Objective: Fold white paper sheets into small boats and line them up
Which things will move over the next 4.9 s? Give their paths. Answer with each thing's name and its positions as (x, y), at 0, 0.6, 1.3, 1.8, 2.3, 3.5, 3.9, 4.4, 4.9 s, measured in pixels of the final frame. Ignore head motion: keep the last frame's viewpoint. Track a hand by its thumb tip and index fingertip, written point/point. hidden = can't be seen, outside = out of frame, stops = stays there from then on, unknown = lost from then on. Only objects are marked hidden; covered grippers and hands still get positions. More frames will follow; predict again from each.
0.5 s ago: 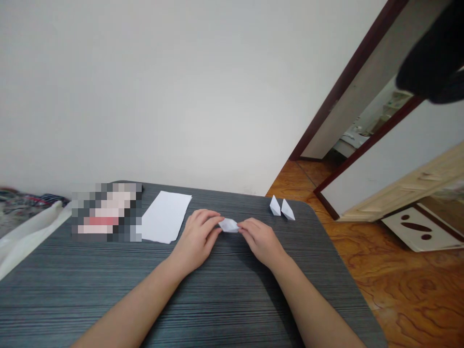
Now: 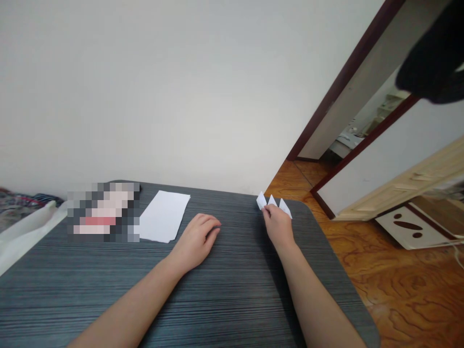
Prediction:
white paper sheet: (164, 216) (164, 216) (164, 216) (158, 213) (159, 212) (230, 228) (227, 227) (228, 239) (225, 235)
left hand: (218, 229)/(224, 227) (219, 231)/(223, 233) (199, 217)/(200, 206) (181, 217)/(174, 212) (179, 216)/(174, 216) (213, 223)/(213, 222) (212, 221)/(218, 216) (209, 227)/(218, 227) (214, 226)/(216, 218)
right hand: (266, 210)/(264, 211) (265, 211)/(264, 212) (228, 244)/(227, 217) unknown

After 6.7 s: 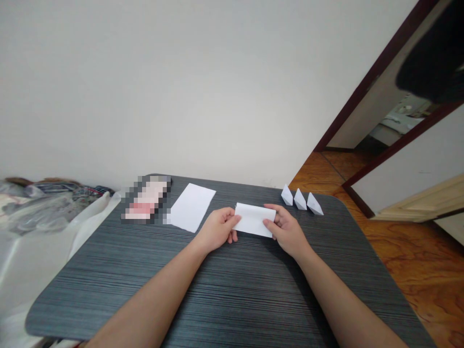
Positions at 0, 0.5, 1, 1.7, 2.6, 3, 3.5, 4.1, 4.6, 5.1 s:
white paper sheet: (254, 220) (258, 240) (259, 248) (261, 255) (260, 235) (254, 232) (252, 230) (249, 225) (247, 221) (245, 218)
left hand: (241, 217)/(240, 224) (248, 230)/(243, 239) (248, 235)/(238, 243) (249, 238)/(242, 244) (249, 225)/(247, 233) (247, 222)/(241, 238) (244, 218)/(239, 235) (240, 214)/(236, 231) (237, 210)/(234, 228) (236, 210)/(233, 226)
right hand: (265, 221)/(265, 207) (259, 228)/(254, 223) (257, 231)/(253, 234) (259, 228)/(257, 238) (268, 218)/(263, 224) (264, 219)/(260, 225) (261, 224)/(258, 232) (258, 228)/(255, 239) stops

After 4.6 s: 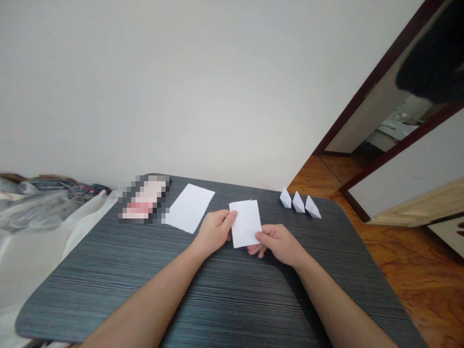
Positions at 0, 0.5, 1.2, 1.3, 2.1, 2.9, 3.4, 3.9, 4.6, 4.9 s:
white paper sheet: (246, 223) (244, 220) (250, 229) (249, 234) (249, 229) (249, 229) (248, 232) (247, 238) (247, 242) (246, 243)
left hand: (236, 213)/(233, 231) (235, 212)/(232, 228) (243, 221)/(247, 219) (240, 220)/(246, 222) (242, 221)/(242, 218) (243, 221)/(242, 217) (246, 225)/(248, 226) (246, 226)/(248, 234) (247, 231)/(248, 238) (247, 232)/(248, 240)
right hand: (254, 234)/(251, 245) (254, 232)/(253, 245) (262, 227)/(254, 218) (263, 229)/(254, 223) (268, 222)/(258, 214) (258, 228)/(256, 228) (257, 230)/(255, 234) (256, 230)/(252, 236) (256, 231)/(254, 238) (255, 232)/(254, 240)

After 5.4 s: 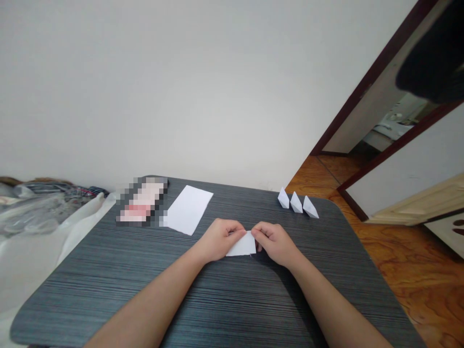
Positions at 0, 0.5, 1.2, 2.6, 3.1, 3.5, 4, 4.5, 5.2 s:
white paper sheet: (244, 245) (243, 248) (246, 239) (243, 231) (248, 240) stops
left hand: (243, 231)/(245, 241) (245, 234)/(245, 243) (242, 226)/(241, 238) (240, 219)/(242, 228) (245, 228)/(247, 237) (248, 232)/(249, 238) (248, 231)/(248, 238) (246, 230)/(247, 239) (245, 228)/(246, 236)
right hand: (254, 232)/(254, 243) (253, 236)/(253, 244) (260, 230)/(260, 239) (256, 237)/(251, 223) (254, 235)/(256, 235) (254, 233)/(257, 234) (254, 233)/(256, 233) (253, 234)/(252, 231) (256, 230)/(257, 240)

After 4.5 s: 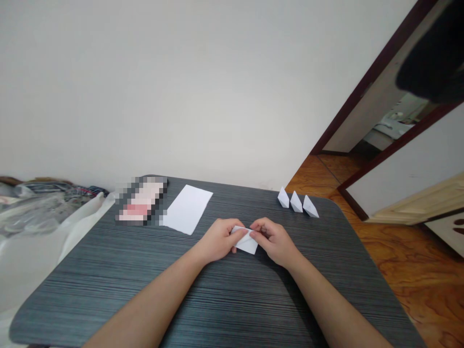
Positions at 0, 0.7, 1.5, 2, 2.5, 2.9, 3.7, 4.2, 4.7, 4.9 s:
left hand: (246, 230)/(247, 239) (245, 228)/(246, 236) (245, 229)/(246, 239) (245, 230)/(246, 238) (245, 230)/(246, 238) (250, 235)/(247, 231) (246, 234)/(247, 230) (247, 236)/(248, 228) (245, 234)/(246, 226) (245, 233)/(245, 225)
right hand: (253, 234)/(251, 230) (256, 229)/(256, 240) (252, 234)/(253, 243) (251, 236)/(253, 246) (250, 235)/(254, 245) (251, 234)/(254, 245) (255, 231)/(258, 241) (252, 235)/(254, 241) (255, 231)/(258, 240) (255, 230)/(259, 239)

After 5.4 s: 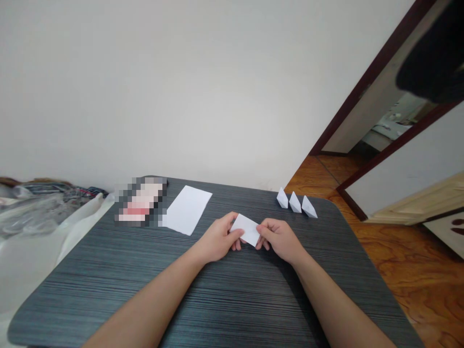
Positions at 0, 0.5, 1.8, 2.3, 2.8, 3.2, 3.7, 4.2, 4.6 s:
left hand: (245, 232)/(245, 227) (246, 232)/(245, 220) (241, 222)/(243, 213) (246, 229)/(248, 237) (245, 227)/(246, 236) (245, 227)/(247, 234) stops
right hand: (257, 226)/(260, 237) (256, 230)/(258, 240) (261, 228)/(253, 226) (257, 229)/(258, 238) (258, 226)/(254, 233) (256, 228)/(249, 224) (257, 233)/(245, 227) (262, 223)/(252, 223) (258, 227)/(254, 238)

